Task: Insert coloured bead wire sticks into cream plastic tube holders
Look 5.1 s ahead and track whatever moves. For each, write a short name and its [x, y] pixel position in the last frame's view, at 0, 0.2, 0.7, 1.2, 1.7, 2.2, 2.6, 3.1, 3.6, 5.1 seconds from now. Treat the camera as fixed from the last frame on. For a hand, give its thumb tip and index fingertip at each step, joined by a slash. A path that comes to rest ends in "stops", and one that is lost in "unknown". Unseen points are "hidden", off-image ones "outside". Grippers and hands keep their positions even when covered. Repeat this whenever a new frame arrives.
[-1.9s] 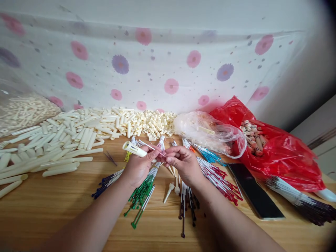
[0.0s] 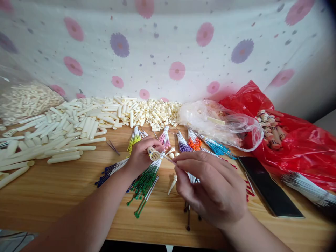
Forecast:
cream plastic tube holder: [153, 153] [154, 153] [161, 152] [161, 150] [161, 148] [153, 140] [151, 139] [153, 140] [147, 140] [156, 153]
purple-tipped stick: hidden hidden hidden hidden hidden hidden hidden [182, 143] [160, 142] [176, 163]
left hand: [165, 147]/[164, 151] [165, 147]/[164, 152] [168, 155]/[169, 143] [165, 150]/[164, 145] [158, 147]/[159, 142] [156, 142]/[155, 142] [156, 141]/[153, 145] [156, 142]/[154, 144] [163, 145]/[164, 147] [167, 152]/[165, 155]
right hand: [178, 168]/[173, 174] [174, 167]/[171, 169] [171, 155]/[171, 157] [172, 152]/[168, 153] [172, 149]/[168, 151] [196, 133]/[192, 132] [189, 148]/[187, 148] [185, 147]/[184, 145] [164, 150]/[168, 150] [190, 176]/[183, 170]

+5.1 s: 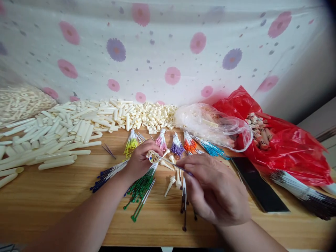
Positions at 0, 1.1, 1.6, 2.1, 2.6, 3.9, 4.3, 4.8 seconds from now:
cream plastic tube holder: [153, 156] [160, 151] [161, 149] [160, 148] [157, 140] [159, 141] [150, 142] [137, 141]
purple-tipped stick: [172, 165] [166, 153] hidden hidden hidden hidden hidden hidden
orange-tipped stick: hidden hidden hidden hidden hidden [188, 138] [182, 135] [154, 146]
left hand: [164, 154]/[162, 157] [163, 156]/[166, 147] [159, 151]/[163, 145] [159, 150]/[160, 144] [154, 144]/[156, 143] [155, 145]/[158, 145] [159, 148]/[160, 148] [158, 147]/[156, 150]
right hand: [185, 176]/[178, 170] [171, 153]/[170, 153] [173, 151]/[168, 151] [170, 151]/[164, 150] [200, 141]/[197, 143] [189, 141]/[191, 139] [184, 145]/[183, 139] [165, 158]/[165, 156]

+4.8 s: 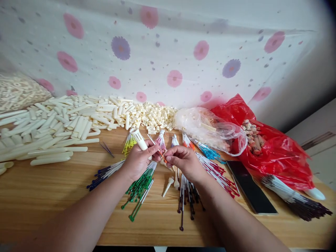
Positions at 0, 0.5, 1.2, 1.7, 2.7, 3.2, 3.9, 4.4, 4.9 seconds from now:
cream plastic tube holder: [140, 140] [136, 139] [155, 158] [156, 158] [162, 153] [164, 154] [163, 151] stops
orange-tipped stick: [156, 146] [155, 146] [182, 165] [175, 164] [171, 155] hidden hidden hidden hidden
left hand: [161, 147]/[158, 150] [157, 146]/[156, 146] [166, 154]/[165, 157] [167, 156]/[166, 159] [164, 157]/[168, 146] [164, 157]/[167, 149] [162, 154]/[162, 145] stops
right hand: [167, 158]/[166, 156] [164, 160]/[162, 156] [200, 179]/[195, 178] [189, 173]/[184, 174] [179, 158]/[176, 157] [176, 156]/[174, 157] [175, 154]/[171, 153] stops

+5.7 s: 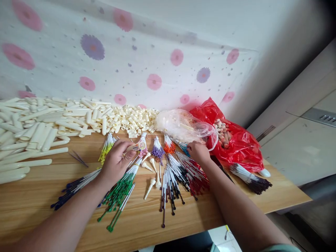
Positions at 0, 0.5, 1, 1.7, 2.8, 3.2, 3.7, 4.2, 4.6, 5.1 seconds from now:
cream plastic tube holder: [138, 146] [138, 146] [133, 168] [128, 161] [136, 162] [142, 155] [144, 155] [141, 149] [83, 128] [34, 140]
light-blue-tipped stick: [185, 147] [188, 144] [152, 156] [145, 160] [150, 163] [149, 155] hidden hidden hidden hidden
left hand: [135, 150]/[136, 148] [135, 150]/[136, 147] [142, 157]/[141, 156] [147, 163]/[144, 169] [145, 158]/[144, 161] [145, 161]/[148, 150] [142, 157]/[146, 149] [134, 150]/[137, 144] [86, 132]/[98, 128] [64, 136]/[64, 139]
right hand: [189, 149]/[187, 149] [196, 146]/[194, 147] [164, 157]/[162, 160] [152, 160]/[150, 161] [157, 168]/[155, 169] [154, 158]/[151, 157] [156, 156]/[154, 157] [161, 151]/[157, 149] [116, 170]/[116, 173] [101, 172]/[103, 175]

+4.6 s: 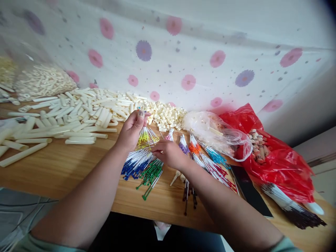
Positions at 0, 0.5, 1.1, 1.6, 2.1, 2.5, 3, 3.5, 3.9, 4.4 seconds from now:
cream plastic tube holder: [141, 115] [112, 118] [157, 133] [161, 144] [163, 150] [127, 120] [153, 133] [157, 134] [162, 136] [158, 138]
dark-blue-tipped stick: hidden hidden [172, 140] [175, 144] [195, 145] hidden hidden hidden hidden hidden
green-tipped stick: hidden hidden hidden hidden hidden hidden hidden hidden [157, 160] [173, 152]
left hand: [144, 118]/[149, 117] [128, 119]/[126, 121] [173, 138]/[173, 138] [176, 147]/[177, 148] [175, 145]/[175, 146] [145, 119]/[145, 122] [162, 133]/[161, 137] [168, 141]/[168, 143] [169, 145]/[170, 148] [173, 148]/[173, 150]
right hand: [153, 154]/[152, 156] [141, 152]/[142, 155] [172, 146]/[172, 148] [180, 144]/[180, 146] [208, 147]/[211, 146] [142, 163]/[143, 164] [159, 159]/[159, 162] [163, 159]/[159, 157] [164, 159]/[160, 158] [174, 149]/[177, 151]

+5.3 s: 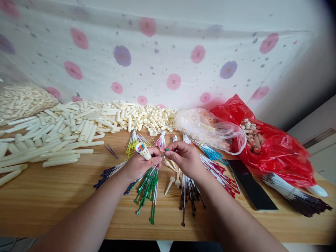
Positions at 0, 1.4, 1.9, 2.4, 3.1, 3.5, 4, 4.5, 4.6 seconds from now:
cream plastic tube holder: [144, 151] [154, 157] [160, 151] [160, 150] [162, 155] [160, 154] [156, 152] [164, 160] [167, 165]
green-tipped stick: [160, 157] [165, 160] [166, 152] hidden hidden hidden hidden hidden hidden
brown-tipped stick: hidden hidden hidden hidden hidden [184, 180] [173, 154] [174, 155] [176, 157]
left hand: [162, 158]/[161, 163] [163, 153]/[161, 156] [157, 153]/[162, 147] [157, 153]/[158, 145] [165, 157]/[159, 160] [163, 156]/[161, 158] [168, 157]/[168, 158] [172, 163]/[170, 167] [172, 167]/[172, 167]
right hand: [165, 153]/[168, 154] [173, 165]/[168, 164] [171, 153]/[168, 153] [171, 151]/[169, 153] [191, 177]/[187, 180] [180, 173]/[183, 176] [176, 164]/[176, 165] [180, 154]/[180, 151] [178, 154]/[179, 153]

